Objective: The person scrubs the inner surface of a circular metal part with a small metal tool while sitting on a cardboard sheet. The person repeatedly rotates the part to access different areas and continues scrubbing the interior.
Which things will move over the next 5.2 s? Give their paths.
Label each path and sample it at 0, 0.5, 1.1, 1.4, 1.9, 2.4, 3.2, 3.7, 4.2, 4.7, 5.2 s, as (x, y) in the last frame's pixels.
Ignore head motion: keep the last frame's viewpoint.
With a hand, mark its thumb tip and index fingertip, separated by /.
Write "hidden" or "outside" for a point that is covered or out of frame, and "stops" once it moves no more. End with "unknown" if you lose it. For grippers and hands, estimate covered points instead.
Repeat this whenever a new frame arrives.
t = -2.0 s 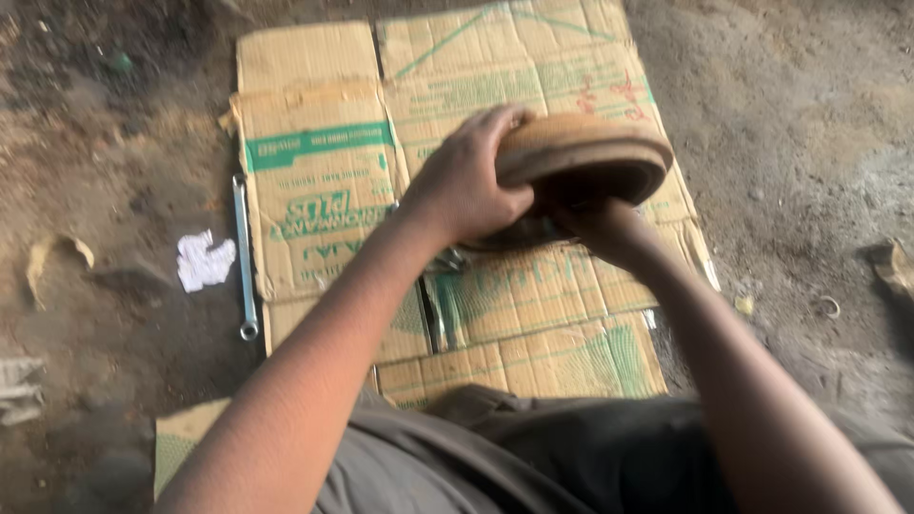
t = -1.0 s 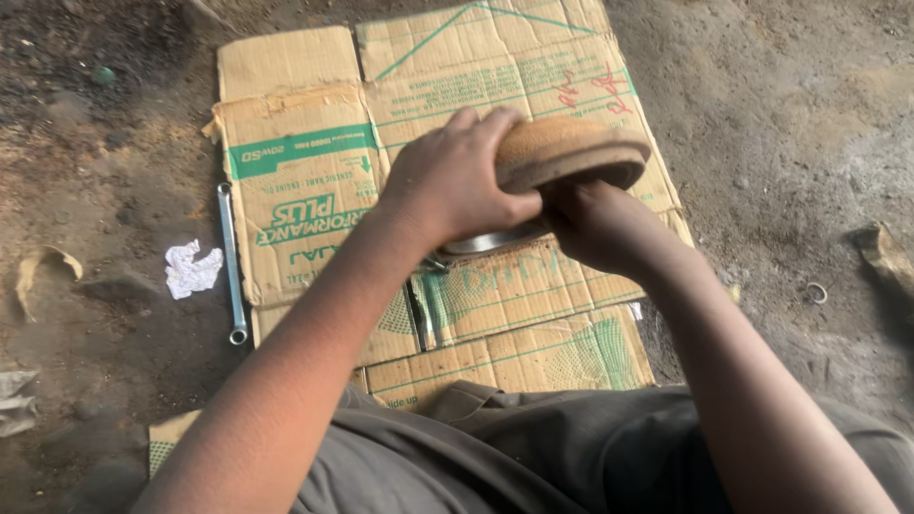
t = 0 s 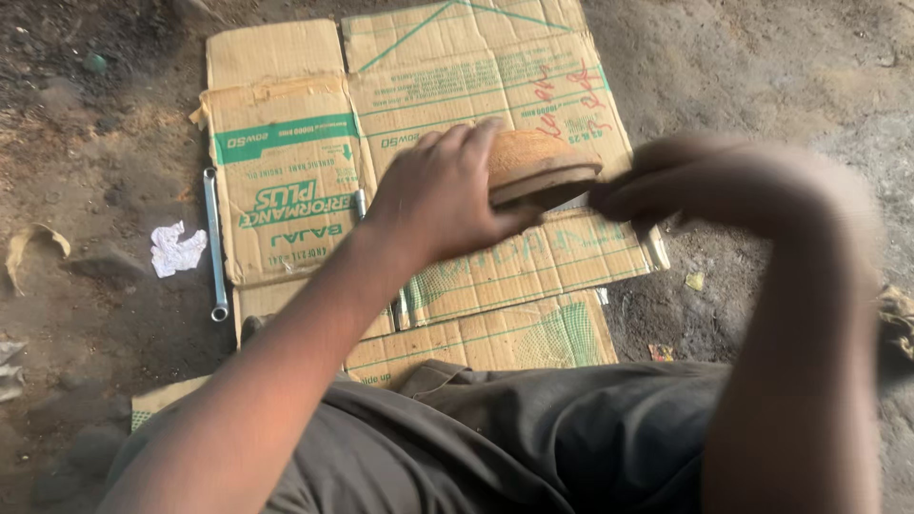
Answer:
rusty metal brake drum: (511, 178) (511, 183) (482, 172) (504, 172) (519, 180) (465, 158) (493, 168) (499, 165) (492, 164) (474, 157) (474, 157)
small dark piece of sandpaper: (603, 197) (594, 112) (532, 60) (586, 79) (487, 167) (424, 223) hidden hidden hidden hidden hidden
left hand: (548, 224)/(497, 117) (477, 204)/(474, 156) (493, 188)/(481, 104) (517, 178)/(494, 101) (526, 202)/(526, 121) (475, 130)/(462, 64) (512, 164)/(500, 91) (505, 155)/(488, 80) (495, 158)/(468, 81) (481, 146)/(461, 76) (485, 150)/(465, 91)
right hand: (614, 200)/(612, 204) (614, 117)/(605, 124) (544, 85)/(551, 96) (601, 72)/(605, 77) (458, 197)/(458, 179) (418, 227)/(417, 216) (451, 208)/(450, 198) (423, 187)/(423, 189) (403, 178)/(402, 168) (412, 201)/(406, 173) (458, 202)/(467, 163)

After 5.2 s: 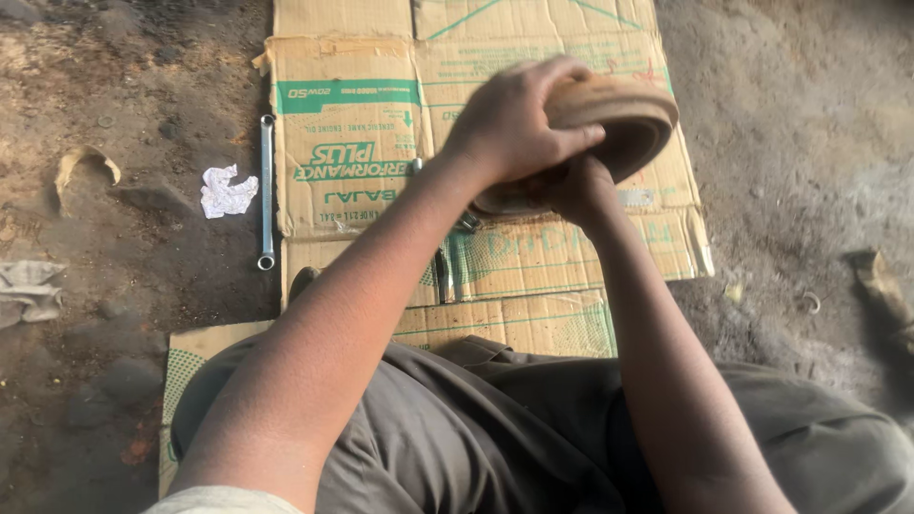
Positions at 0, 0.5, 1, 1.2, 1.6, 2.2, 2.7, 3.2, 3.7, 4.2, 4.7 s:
left hand: (594, 137)/(581, 80) (601, 138)/(587, 78) (599, 140)/(585, 78) (594, 144)/(587, 85) (589, 137)/(582, 83) (605, 152)/(590, 85) (597, 145)/(588, 83) (595, 146)/(587, 89) (595, 133)/(568, 90) (598, 149)/(583, 72) (592, 137)/(581, 76)
right hand: (529, 189)/(543, 152) (549, 175)/(542, 176) (515, 227)/(522, 222) (516, 248)/(520, 222) (487, 258)/(478, 183) (499, 238)/(492, 214) (492, 219)/(490, 191) (491, 240)/(474, 205) (486, 226)/(466, 194) (500, 229)/(484, 197) (477, 236)/(467, 193)

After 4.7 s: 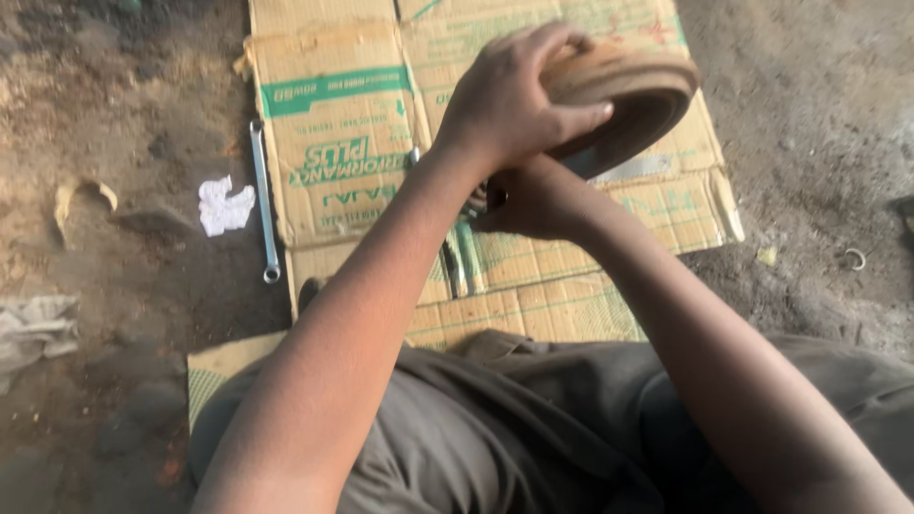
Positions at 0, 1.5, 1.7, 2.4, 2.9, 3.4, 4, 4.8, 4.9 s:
rusty metal brake drum: (597, 114) (588, 124) (587, 121) (556, 127) (561, 134) (563, 115) (608, 125) (573, 99) (573, 99)
small dark piece of sandpaper: hidden hidden hidden (531, 172) hidden hidden hidden (498, 170) (499, 172)
left hand: (596, 114)/(578, 48) (590, 121)/(568, 66) (592, 122)/(569, 65) (568, 120)/(541, 66) (592, 127)/(577, 54) (572, 50)/(586, 22) (533, 138)/(544, 70) (528, 96)/(503, 26) (540, 97)/(499, 23)
right hand: (483, 231)/(467, 187) (494, 202)/(500, 181) (512, 199)/(504, 177) (543, 212)/(535, 166) (461, 221)/(468, 187) (487, 200)/(496, 192) (544, 211)/(558, 179) (519, 226)/(507, 159) (493, 221)/(468, 168)

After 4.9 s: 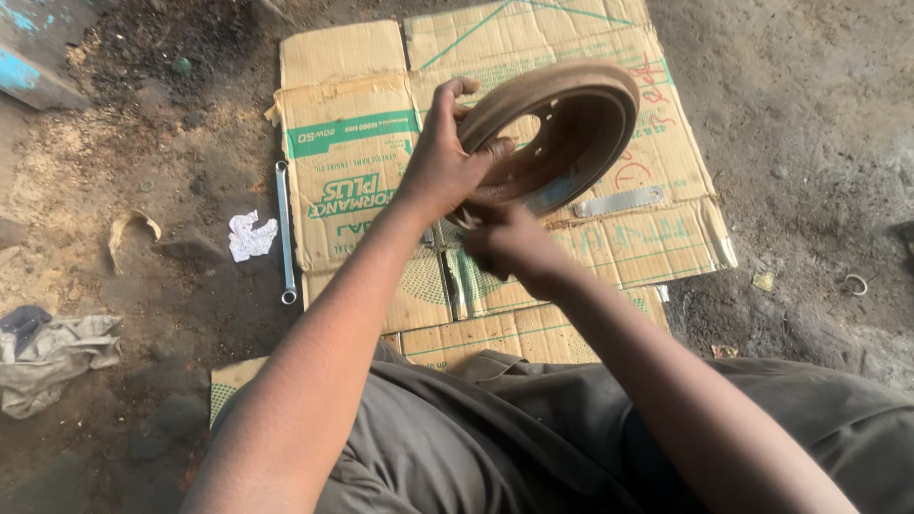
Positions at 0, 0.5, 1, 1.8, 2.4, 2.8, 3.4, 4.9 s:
rusty metal brake drum: (544, 143) (541, 146) (542, 152) (553, 148) (546, 156) (557, 142) (553, 154) (547, 162)
left hand: (513, 143)/(474, 80) (521, 141)/(490, 98) (526, 149)/(495, 100) (536, 152)/(506, 98) (535, 157)/(504, 103) (552, 149)/(514, 94) (548, 163)/(515, 102) (584, 113)/(575, 59)
right hand: (476, 253)/(456, 205) (506, 260)/(509, 204) (476, 229)/(471, 218) (489, 219)/(484, 208) (486, 222)/(484, 214) (519, 242)/(498, 212) (492, 249)/(483, 228) (496, 245)/(488, 212)

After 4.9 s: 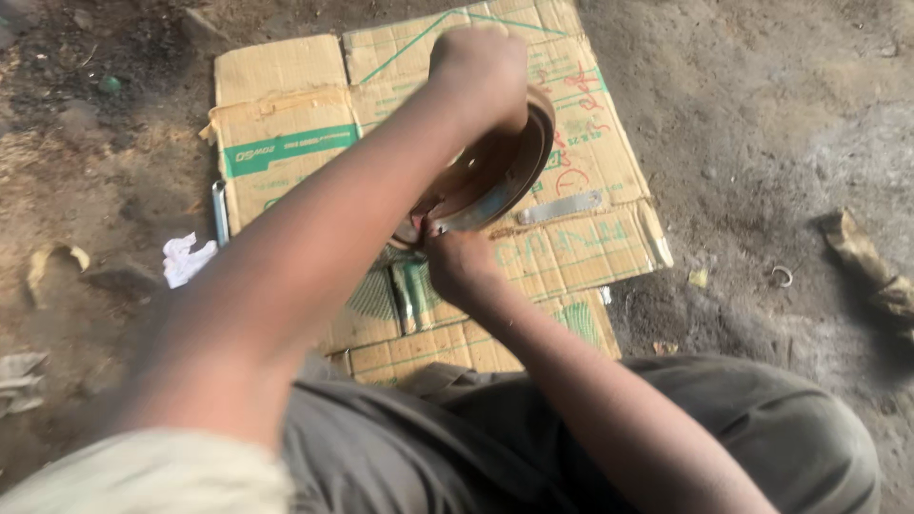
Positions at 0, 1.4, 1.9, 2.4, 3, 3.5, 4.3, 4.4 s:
rusty metal brake drum: (478, 166) (489, 172) (484, 161) (493, 168) (499, 168) (493, 166) stops
small dark piece of sandpaper: (423, 224) hidden hidden hidden hidden hidden (485, 219) (485, 213)
left hand: (509, 119)/(500, 67) (471, 142)/(449, 80) (514, 149)/(441, 39) (521, 146)/(509, 97) (518, 134)/(514, 94) (511, 120)/(507, 91) stops
right hand: (439, 247)/(432, 215) (476, 259)/(481, 241) (438, 232)/(435, 219) (431, 243)/(421, 217) (411, 241)/(418, 231) (412, 192)/(421, 168) (487, 244)/(486, 213) (472, 236)/(470, 201)

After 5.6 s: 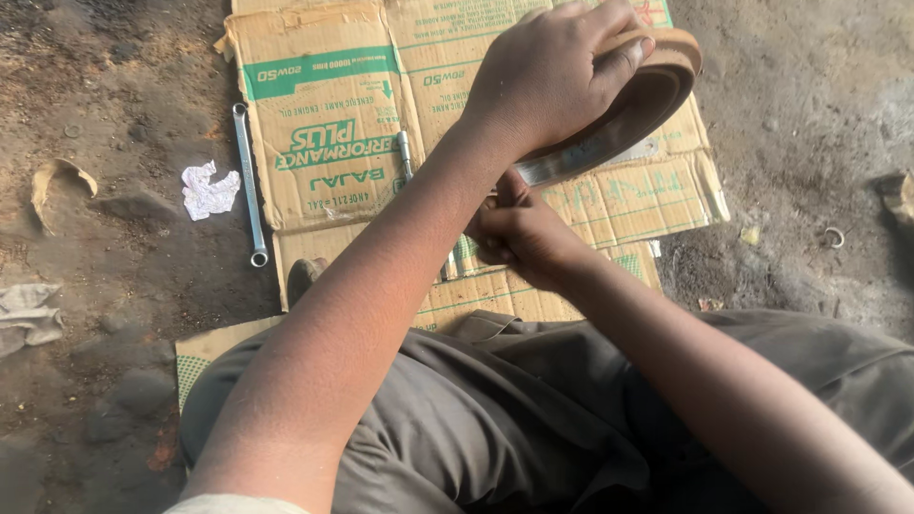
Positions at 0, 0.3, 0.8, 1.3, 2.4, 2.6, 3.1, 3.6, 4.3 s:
rusty metal brake drum: (606, 106) (600, 126) (601, 109) (581, 133) (515, 99) (532, 106) (556, 130) (540, 138) (578, 114)
small dark piece of sandpaper: hidden hidden hidden (552, 181) (480, 192) (464, 194) hidden hidden hidden
left hand: (639, 46)/(625, 33) (641, 82)/(628, 58) (638, 56)/(625, 52) (635, 74)/(623, 6) (486, 72)/(445, 44) (504, 62)/(486, 25) (527, 110)/(543, 46) (540, 113)/(552, 37) (531, 99)/(547, 46)
right hand: (477, 227)/(475, 170) (561, 225)/(549, 170) (501, 232)/(488, 159) (571, 210)/(547, 165) (487, 244)/(450, 178) (482, 246)/(446, 180) (461, 243)/(442, 207) (425, 254)/(446, 196) (487, 202)/(474, 185)

